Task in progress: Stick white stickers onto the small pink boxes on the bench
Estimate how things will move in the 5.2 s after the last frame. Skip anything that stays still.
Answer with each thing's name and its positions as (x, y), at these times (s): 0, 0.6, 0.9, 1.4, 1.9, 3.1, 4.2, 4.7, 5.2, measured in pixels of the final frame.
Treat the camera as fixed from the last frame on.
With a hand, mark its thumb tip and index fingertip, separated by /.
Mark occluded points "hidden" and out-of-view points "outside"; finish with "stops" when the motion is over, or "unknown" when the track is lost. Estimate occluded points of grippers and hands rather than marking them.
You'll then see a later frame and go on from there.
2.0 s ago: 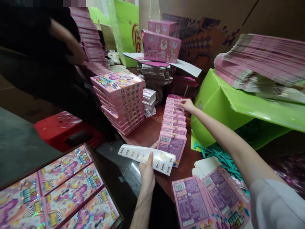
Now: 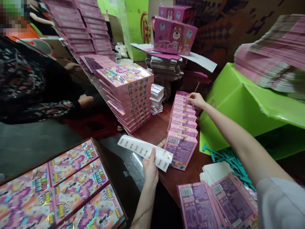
white sticker sheet: (145, 151) (141, 152) (140, 157) (142, 154) (143, 148) (250, 190) (248, 181) stops
batch of small pink boxes: (183, 130) (183, 130) (183, 130) (183, 130) (183, 130) (182, 133) (182, 127) (184, 126) (184, 120)
left hand: (154, 149)/(153, 147) (151, 148)/(151, 146) (156, 150)/(155, 148) (151, 148)/(148, 146) (151, 147)/(148, 145) (184, 174)/(167, 157) (177, 154)/(161, 142) (187, 156)/(164, 145) (186, 144)/(166, 133)
right hand: (186, 99)/(189, 99) (192, 96)/(194, 92) (169, 153)/(168, 153) (189, 95)/(192, 95) (185, 97)/(188, 96) (271, 213)/(272, 205) (205, 124)/(202, 120) unknown

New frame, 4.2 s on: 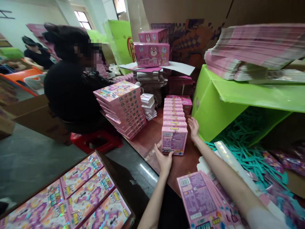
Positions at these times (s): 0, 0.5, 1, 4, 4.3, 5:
batch of small pink boxes: (174, 126) (176, 124) (176, 120) (175, 123) (172, 123) (176, 122)
left hand: (173, 150)/(157, 142) (182, 151)/(160, 144) (180, 140)/(161, 133) (188, 110)/(182, 105) (168, 137)/(184, 146) (162, 132)/(173, 129)

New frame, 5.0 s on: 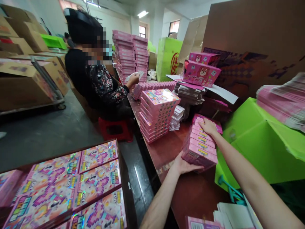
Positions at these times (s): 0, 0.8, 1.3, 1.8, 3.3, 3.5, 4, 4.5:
batch of small pink boxes: (201, 145) (191, 149) (188, 152) (191, 153) (191, 157) stops
left hand: (186, 150)/(198, 152) (170, 152)/(170, 153) (174, 147)/(166, 151) (181, 159)/(165, 144) (175, 148)/(172, 142) (174, 148)/(168, 142) (169, 143)/(165, 146) (163, 158)/(163, 155)
right hand: (199, 122)/(203, 119) (221, 145)/(218, 146) (204, 146)/(205, 147) (211, 156)/(211, 149) (214, 155)/(214, 153) (215, 154)/(217, 159) (213, 148)/(218, 156) (214, 155)/(211, 158)

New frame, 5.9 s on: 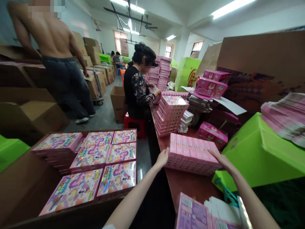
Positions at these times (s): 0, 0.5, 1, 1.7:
batch of small pink boxes: (192, 155) (184, 145) (155, 142) outside
left hand: (168, 147)/(171, 153) (168, 141)/(163, 137) (133, 154)/(113, 137) unknown
right hand: (209, 149)/(210, 155) (208, 151)/(204, 154) (166, 160)/(160, 154) (127, 227)/(117, 212)

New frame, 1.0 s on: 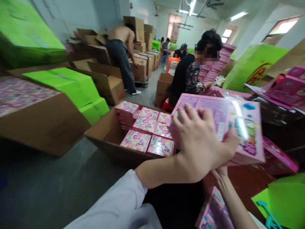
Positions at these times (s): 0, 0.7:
batch of small pink boxes: (220, 129) (196, 165)
right hand: (215, 151)/(206, 144) (192, 180)/(181, 167)

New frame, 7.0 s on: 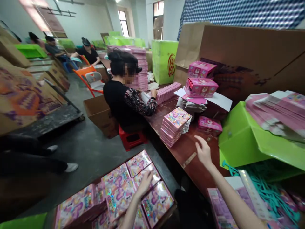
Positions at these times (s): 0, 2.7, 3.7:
stack of small pink boxes: (175, 127) (180, 132) (195, 142)
left hand: (156, 171)/(157, 171) (166, 149)/(168, 149) (174, 138)/(174, 138)
right hand: (198, 143)/(195, 137) (184, 128)/(183, 122) (213, 148)/(211, 146)

